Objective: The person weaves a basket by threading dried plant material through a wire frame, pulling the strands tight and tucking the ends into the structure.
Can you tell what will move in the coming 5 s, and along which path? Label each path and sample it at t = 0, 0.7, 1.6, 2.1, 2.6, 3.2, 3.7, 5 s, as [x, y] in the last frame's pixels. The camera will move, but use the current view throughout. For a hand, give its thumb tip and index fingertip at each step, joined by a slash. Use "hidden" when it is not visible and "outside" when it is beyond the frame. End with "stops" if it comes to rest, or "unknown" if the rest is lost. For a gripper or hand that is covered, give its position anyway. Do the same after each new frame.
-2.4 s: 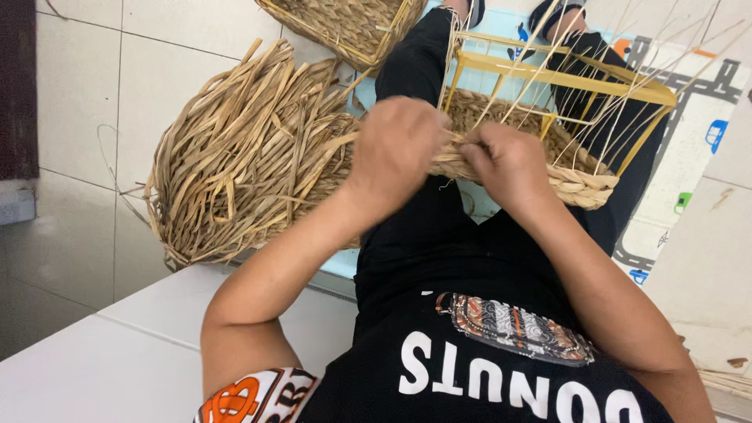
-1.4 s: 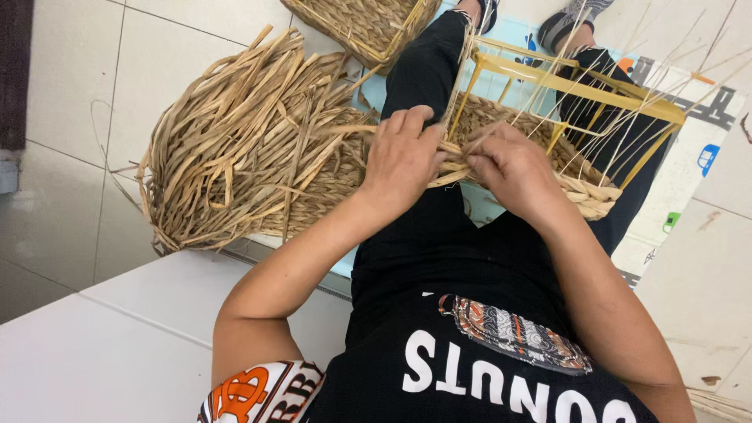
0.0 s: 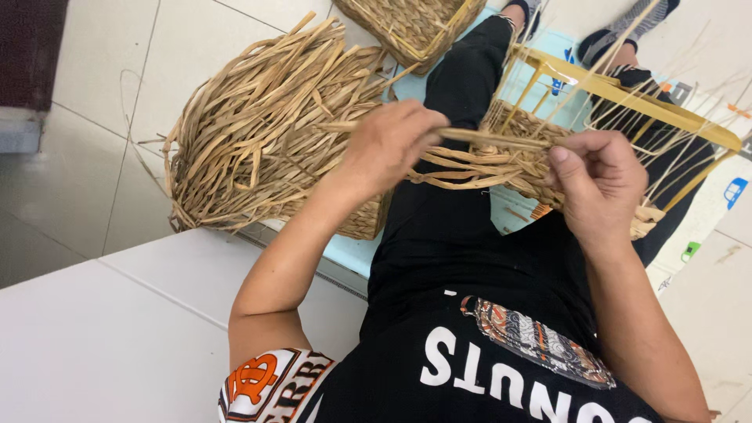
partly woven basket with yellow wire frame: [593, 147] [604, 148] [603, 153] [606, 152] [615, 156] [614, 157] [604, 154] [605, 154]
thin dried plant strand: [458, 135] [400, 153] [407, 150] [392, 135] [408, 144] [388, 155] hidden [434, 166]
left hand: [439, 135]/[443, 124] [501, 166]/[503, 158] [494, 199]/[489, 183] [487, 148]/[484, 132] [373, 74]/[359, 23] [514, 134]/[516, 122] [489, 133]/[497, 124] [368, 78]/[379, 77]
right hand: [558, 148]/[566, 152] [511, 191]/[515, 179] [526, 154]/[529, 155] [537, 147]/[551, 147] [503, 154]/[511, 157] [505, 150]/[516, 152] [497, 158]/[495, 151] [494, 155]/[493, 150]

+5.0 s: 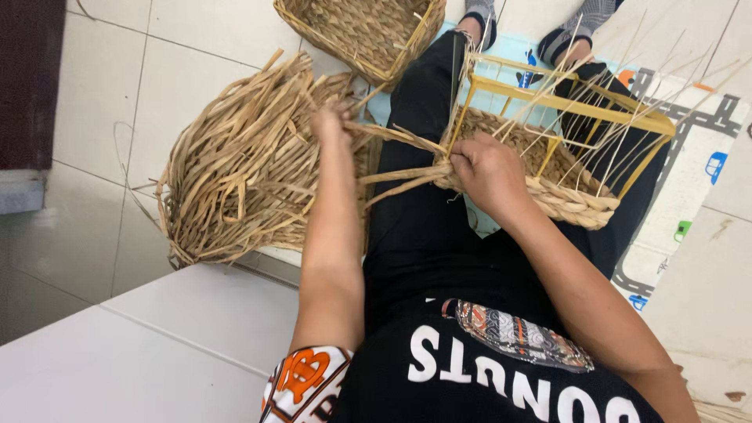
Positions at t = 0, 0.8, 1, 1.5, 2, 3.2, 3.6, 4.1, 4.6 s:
partly woven basket with yellow wire frame: [552, 143] [556, 143] [554, 140] [555, 142] [552, 141] [569, 145] [572, 148] stops
left hand: [334, 99]/[345, 97] [436, 124]/[435, 125] [432, 143]/[432, 140] [438, 197]/[432, 192] [434, 147]/[438, 142] [467, 143]/[477, 138] [468, 179]/[478, 158] [504, 149]/[507, 149] [497, 165]/[494, 157]
right hand: [454, 157]/[452, 153] [470, 151]/[473, 129] [465, 155]/[468, 129] [460, 180]/[459, 167] [463, 197]/[460, 184] [473, 166]/[470, 162] [518, 215]/[526, 214] [546, 303]/[536, 254] [506, 191]/[512, 171]

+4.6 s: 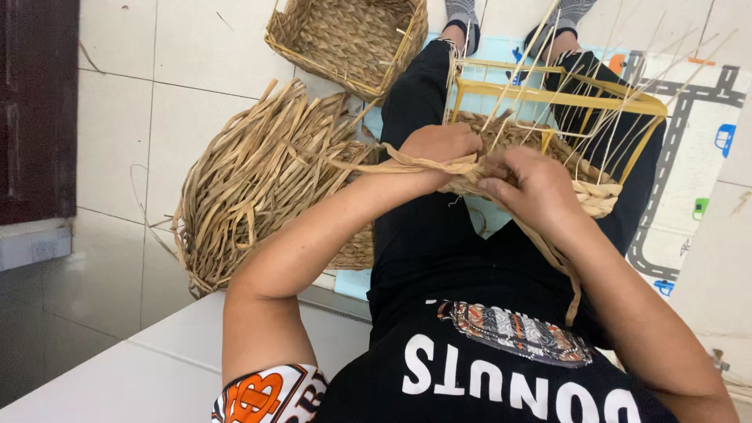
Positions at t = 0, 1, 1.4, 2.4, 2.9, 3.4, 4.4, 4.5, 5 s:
left hand: [475, 161]/[471, 154] [483, 155]/[476, 145] [466, 156]/[469, 151] [477, 157]/[485, 149] [474, 154]/[475, 148] [489, 157]/[490, 149] [485, 156]/[479, 157] [487, 155]/[480, 151] [495, 181]/[506, 165]
right hand: [485, 186]/[490, 166] [470, 188]/[469, 172] [546, 158]/[566, 132] [575, 205]/[588, 182] [476, 217]/[472, 221] [508, 180]/[511, 173] [524, 175]/[530, 169] [522, 184]/[532, 176] [535, 181]/[536, 179]

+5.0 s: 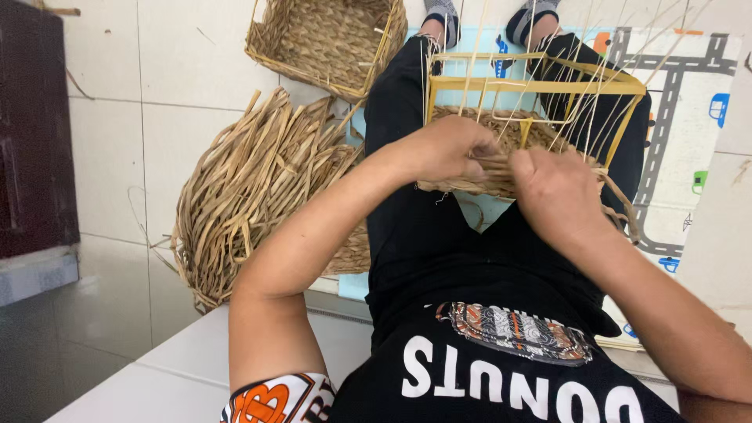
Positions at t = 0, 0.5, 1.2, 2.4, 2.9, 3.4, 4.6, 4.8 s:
left hand: [482, 176]/[493, 159] [492, 157]/[494, 146] [485, 168]/[486, 156] [493, 151]/[488, 156] [497, 155]/[501, 144] [511, 163]/[502, 160] [504, 155]/[504, 157] [507, 153]/[504, 155]
right hand: [524, 173]/[524, 171] [491, 192]/[493, 182] [510, 159]/[509, 155] [533, 167]/[537, 162] [520, 207]/[539, 192] [556, 152]/[566, 138] [520, 148]/[511, 136] [521, 147]/[525, 145]

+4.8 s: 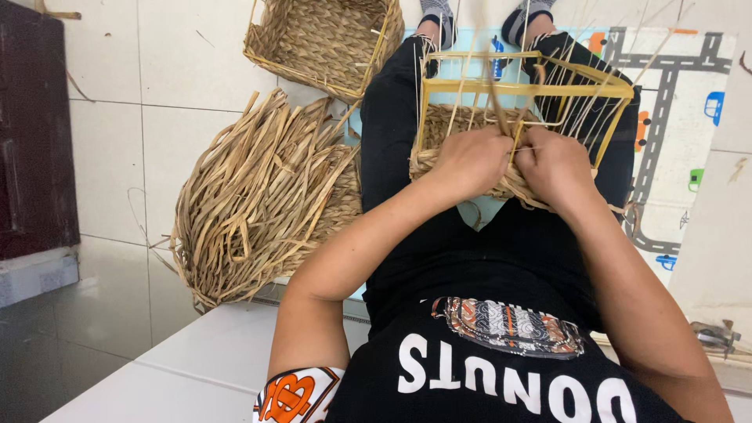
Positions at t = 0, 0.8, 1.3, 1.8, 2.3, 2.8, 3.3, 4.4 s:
left hand: [506, 152]/[504, 154] [507, 153]/[507, 142] [509, 156]/[506, 154] [501, 155]/[498, 140] [537, 158]/[545, 155] [541, 151]/[542, 151] [535, 145]/[533, 147] [520, 153]/[525, 152]
right hand: [521, 146]/[525, 144] [538, 175]/[552, 154] [600, 158]/[608, 160] [636, 172]/[636, 175] [630, 199]/[636, 216] [696, 187]/[651, 198] [520, 200]/[538, 182] [630, 172]/[679, 140]

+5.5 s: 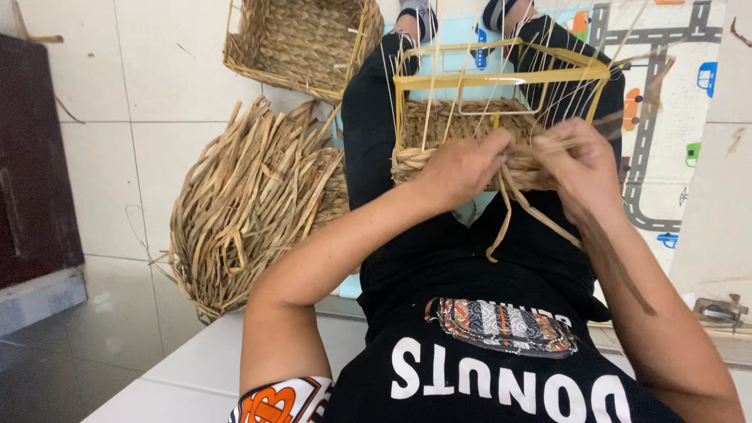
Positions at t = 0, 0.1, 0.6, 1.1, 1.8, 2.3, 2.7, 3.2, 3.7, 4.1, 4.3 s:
wide dried plant strand: hidden hidden hidden hidden [317, 190] [313, 196] [322, 180] [440, 204] [519, 179] hidden hidden
left hand: [507, 157]/[505, 149] [507, 147]/[503, 137] [505, 147]/[505, 144] [528, 152]/[523, 139] [312, 213]/[307, 210] [311, 213]/[313, 212] [320, 183]/[323, 174] [425, 226]/[425, 195] [465, 219]/[466, 184] [428, 159]/[427, 141] [497, 155]/[500, 137]
right hand: [535, 145]/[538, 139] [548, 154]/[532, 153] [544, 147]/[549, 130] [521, 167]/[539, 164] [564, 165]/[586, 158] [572, 168]/[587, 162] [526, 173]/[527, 171] [591, 159]/[583, 138] [642, 143]/[635, 127] [608, 159]/[618, 141] [595, 169]/[598, 152]

